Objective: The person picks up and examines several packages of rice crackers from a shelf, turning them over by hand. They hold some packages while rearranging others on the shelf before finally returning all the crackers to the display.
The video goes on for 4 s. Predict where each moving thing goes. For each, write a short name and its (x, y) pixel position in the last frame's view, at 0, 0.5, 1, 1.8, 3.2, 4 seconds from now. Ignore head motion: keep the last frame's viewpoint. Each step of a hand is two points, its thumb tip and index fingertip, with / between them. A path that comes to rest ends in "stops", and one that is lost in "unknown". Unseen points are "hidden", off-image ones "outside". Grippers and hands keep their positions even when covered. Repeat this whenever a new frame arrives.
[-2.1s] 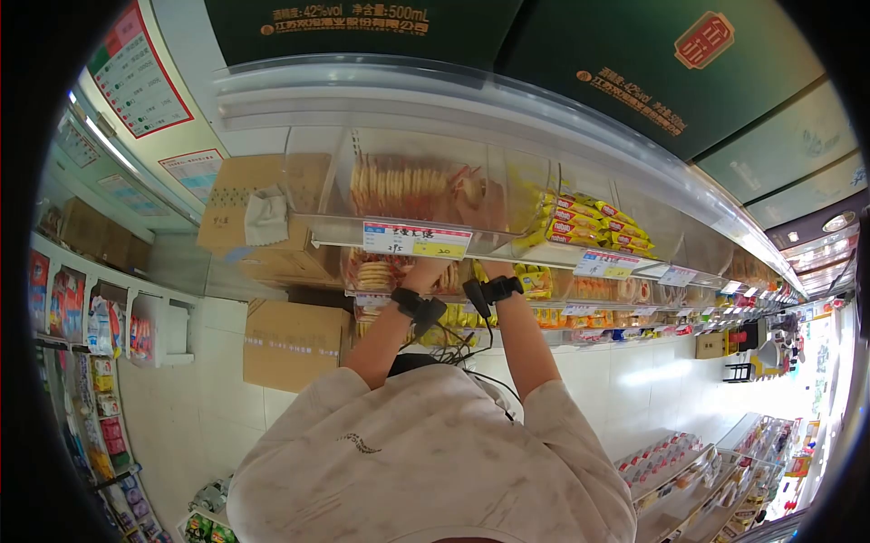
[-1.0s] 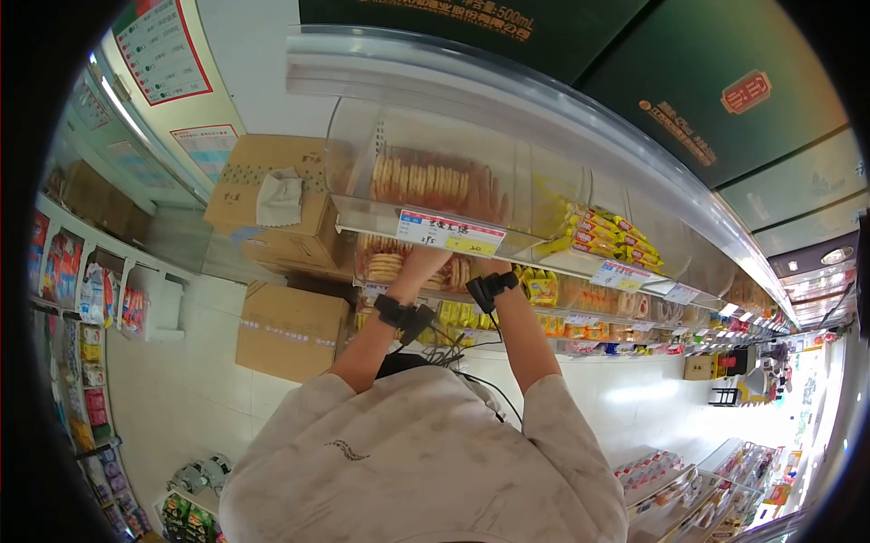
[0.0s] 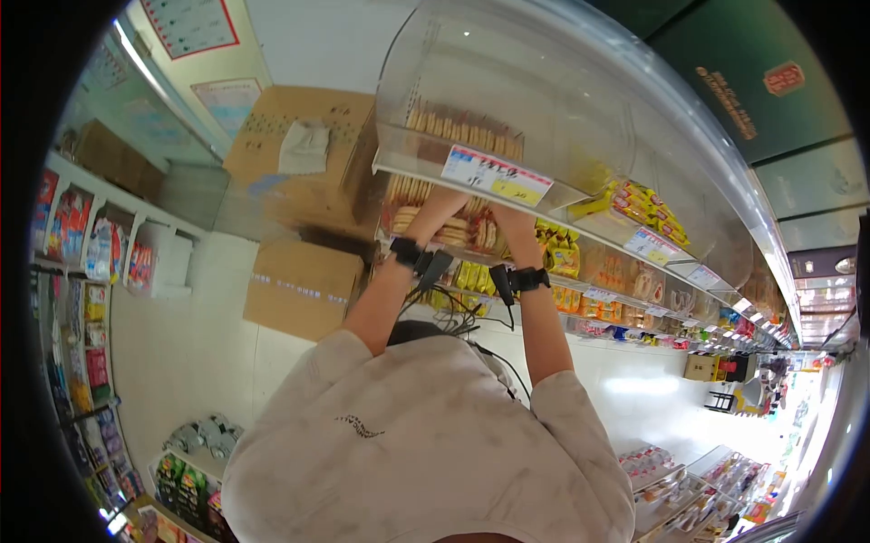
stack of round rice cracker packs: hidden hidden hidden hidden (635, 291) (579, 277)
left hand: (472, 178)/(467, 172) (461, 179)/(453, 170) (459, 188)/(452, 182) (582, 262)/(570, 247) (637, 283)/(632, 275) (584, 275)/(573, 258)
right hand: (489, 190)/(495, 180) (513, 226)/(510, 217) (585, 271)/(581, 262) (609, 233)/(613, 219) (626, 315)/(646, 292) (615, 241)/(616, 234)

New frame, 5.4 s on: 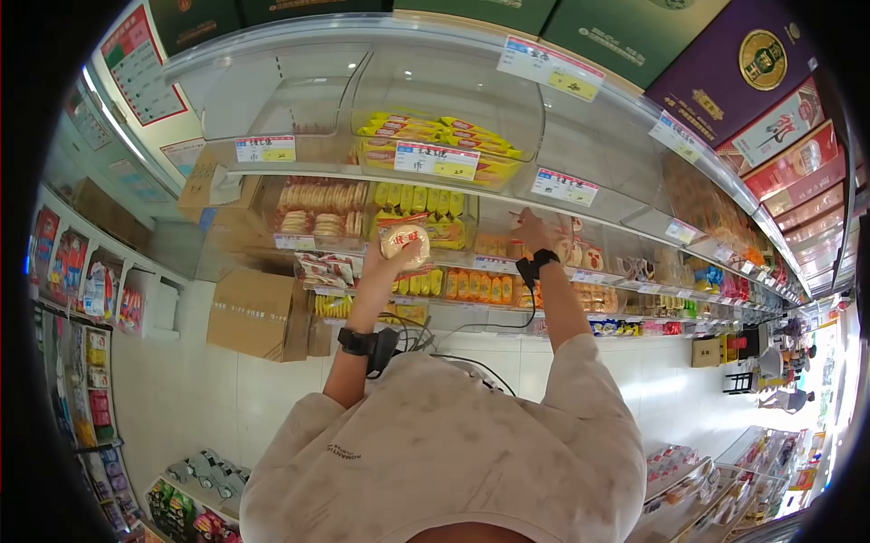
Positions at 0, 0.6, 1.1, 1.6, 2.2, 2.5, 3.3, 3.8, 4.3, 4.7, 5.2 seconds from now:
stack of round rice cracker packs: (404, 243) (433, 244) (401, 245) (461, 249) (512, 252) (515, 248) (527, 256) (529, 262) (511, 255) (521, 254) (540, 263)
round rice cracker pack with red trim: (522, 221) (452, 242) hidden hidden hidden hidden hidden hidden hidden hidden hidden
round rice cracker pack with red trim: hidden hidden hidden hidden hidden hidden (608, 253) (608, 253) (576, 253) (598, 252) (572, 272)
left hand: (416, 244)/(405, 225) (427, 226)/(438, 227) (397, 240)/(399, 231) (461, 247)/(457, 236) (516, 246)/(503, 239) (520, 241)/(507, 234) (534, 253)/(533, 247) (532, 260)/(525, 245) (514, 252)/(499, 238) (525, 252)/(511, 239) (549, 262)/(542, 252)
right hand: (515, 230)/(521, 212) (439, 261)/(465, 228) (411, 250)/(429, 229) (478, 262)/(483, 242) (568, 245)/(578, 245) (581, 238)/(586, 235) (571, 251)/(574, 241) (581, 250)/(581, 235) (577, 253)/(583, 251) (610, 256)/(607, 251) (582, 277)/(577, 266)

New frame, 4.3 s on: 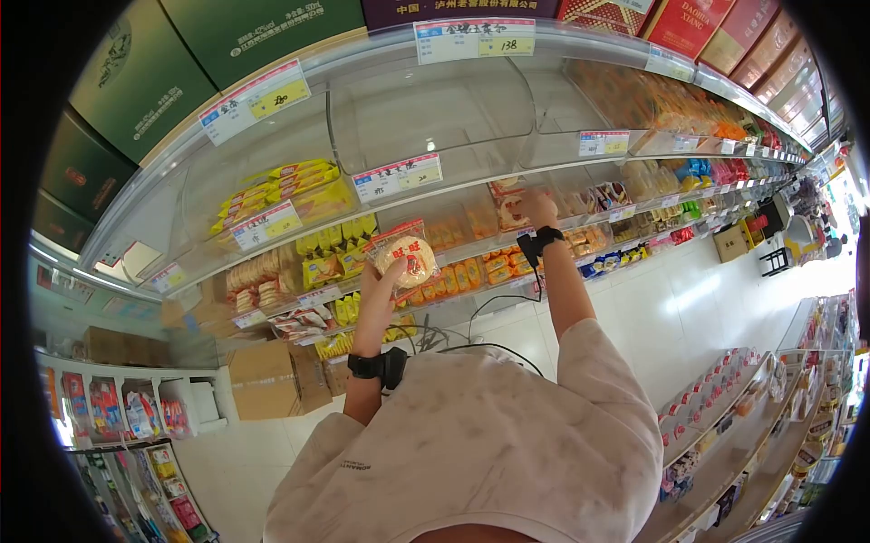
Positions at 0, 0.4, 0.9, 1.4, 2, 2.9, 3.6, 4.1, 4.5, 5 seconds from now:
stack of round rice cracker packs: (406, 259) (416, 254) (443, 253) (428, 251) (427, 247) (431, 258) (426, 255) (431, 262) (427, 253) (423, 252)
round rice cracker pack with red trim: (514, 210) (511, 209) (472, 252) hidden hidden hidden hidden hidden hidden hidden
left hand: (401, 258)/(393, 246) (413, 253)/(405, 241) (446, 250)/(446, 238) (424, 257)/(416, 251) (429, 250)/(402, 232) (436, 266)/(415, 241) (422, 256)/(412, 244) (430, 265)/(424, 248) (430, 260)/(415, 241) (428, 261)/(410, 241)
right hand: (515, 209)/(523, 204) (529, 207)/(526, 201) (489, 251)/(486, 238) (444, 253)/(443, 232) (439, 255)/(439, 244) (455, 244)/(458, 220) (450, 283)/(459, 218) (462, 291)/(453, 231) (444, 277)/(455, 224) (444, 273)/(452, 228)

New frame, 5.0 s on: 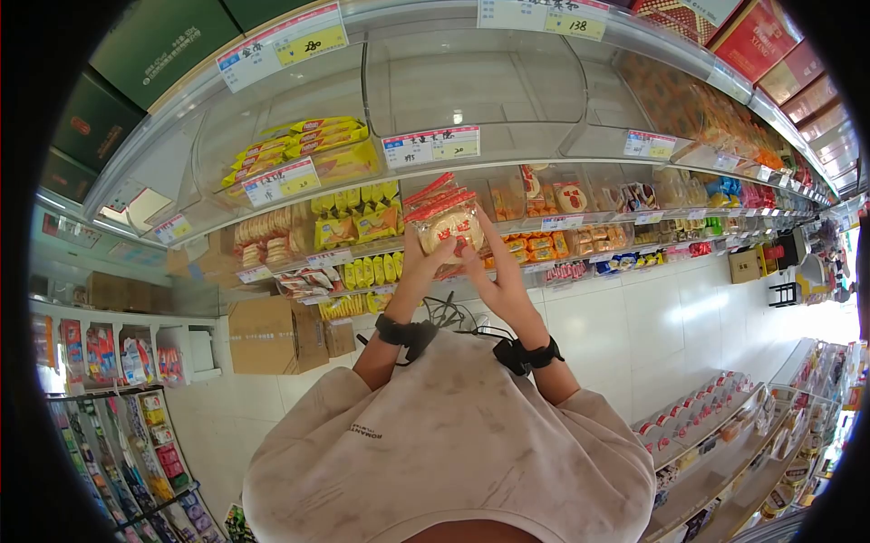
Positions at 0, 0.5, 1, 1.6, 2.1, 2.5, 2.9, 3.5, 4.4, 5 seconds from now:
stack of round rice cracker packs: (447, 228) (452, 230) (436, 234) (453, 226) (456, 229) (451, 229) (436, 237) (443, 236) (409, 244) (420, 241)
round rice cracker pack with red trim: (530, 182) (530, 182) (537, 183) (515, 209) (475, 229) hidden hidden hidden hidden hidden
left hand: (451, 238)/(433, 214) (454, 233)/(436, 212) (435, 236)/(420, 216) (457, 226)/(436, 211) (452, 227)/(450, 212) (446, 229)/(437, 211) (424, 239)/(419, 216) (425, 235)/(436, 220) (385, 245)/(393, 229) (405, 244)/(400, 231)
right hand: (468, 254)/(482, 208) (493, 218)/(492, 198) (526, 181)/(533, 177) (535, 215)/(530, 196) (485, 235)/(486, 210) (465, 240)/(471, 215) (448, 244)/(460, 204) (454, 247)/(463, 210) (533, 154)/(534, 148) (557, 151)/(557, 146)

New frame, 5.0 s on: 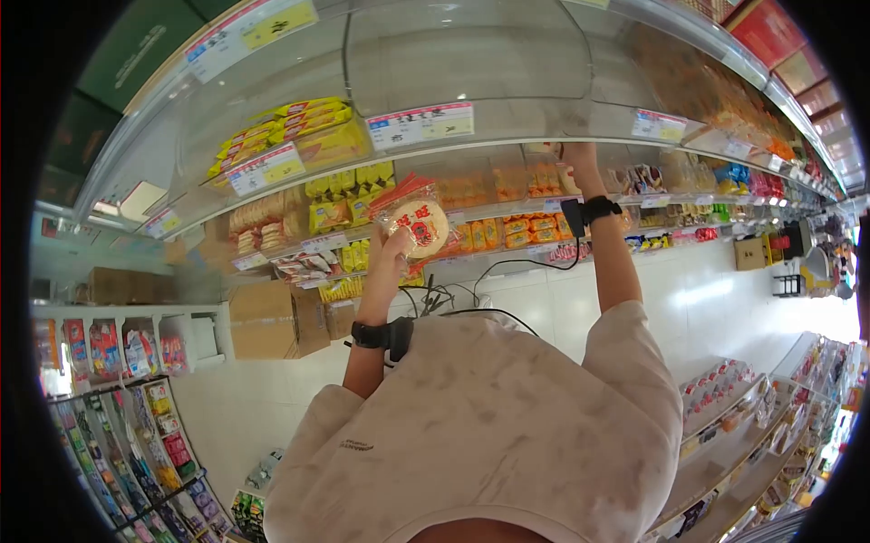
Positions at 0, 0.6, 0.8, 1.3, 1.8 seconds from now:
stack of round rice cracker packs: (415, 224) (441, 225) stops
round rice cracker pack with red trim: hidden hidden hidden (558, 163) (538, 167)
left hand: (398, 228)/(394, 213) (425, 225)/(422, 209) (428, 226)/(424, 206) (423, 222)/(409, 208) (426, 222)/(418, 201)
right hand: (561, 130)/(561, 124) (608, 136)/(601, 137) (568, 136)/(576, 129) (553, 163)/(577, 157) (538, 180)/(553, 163)

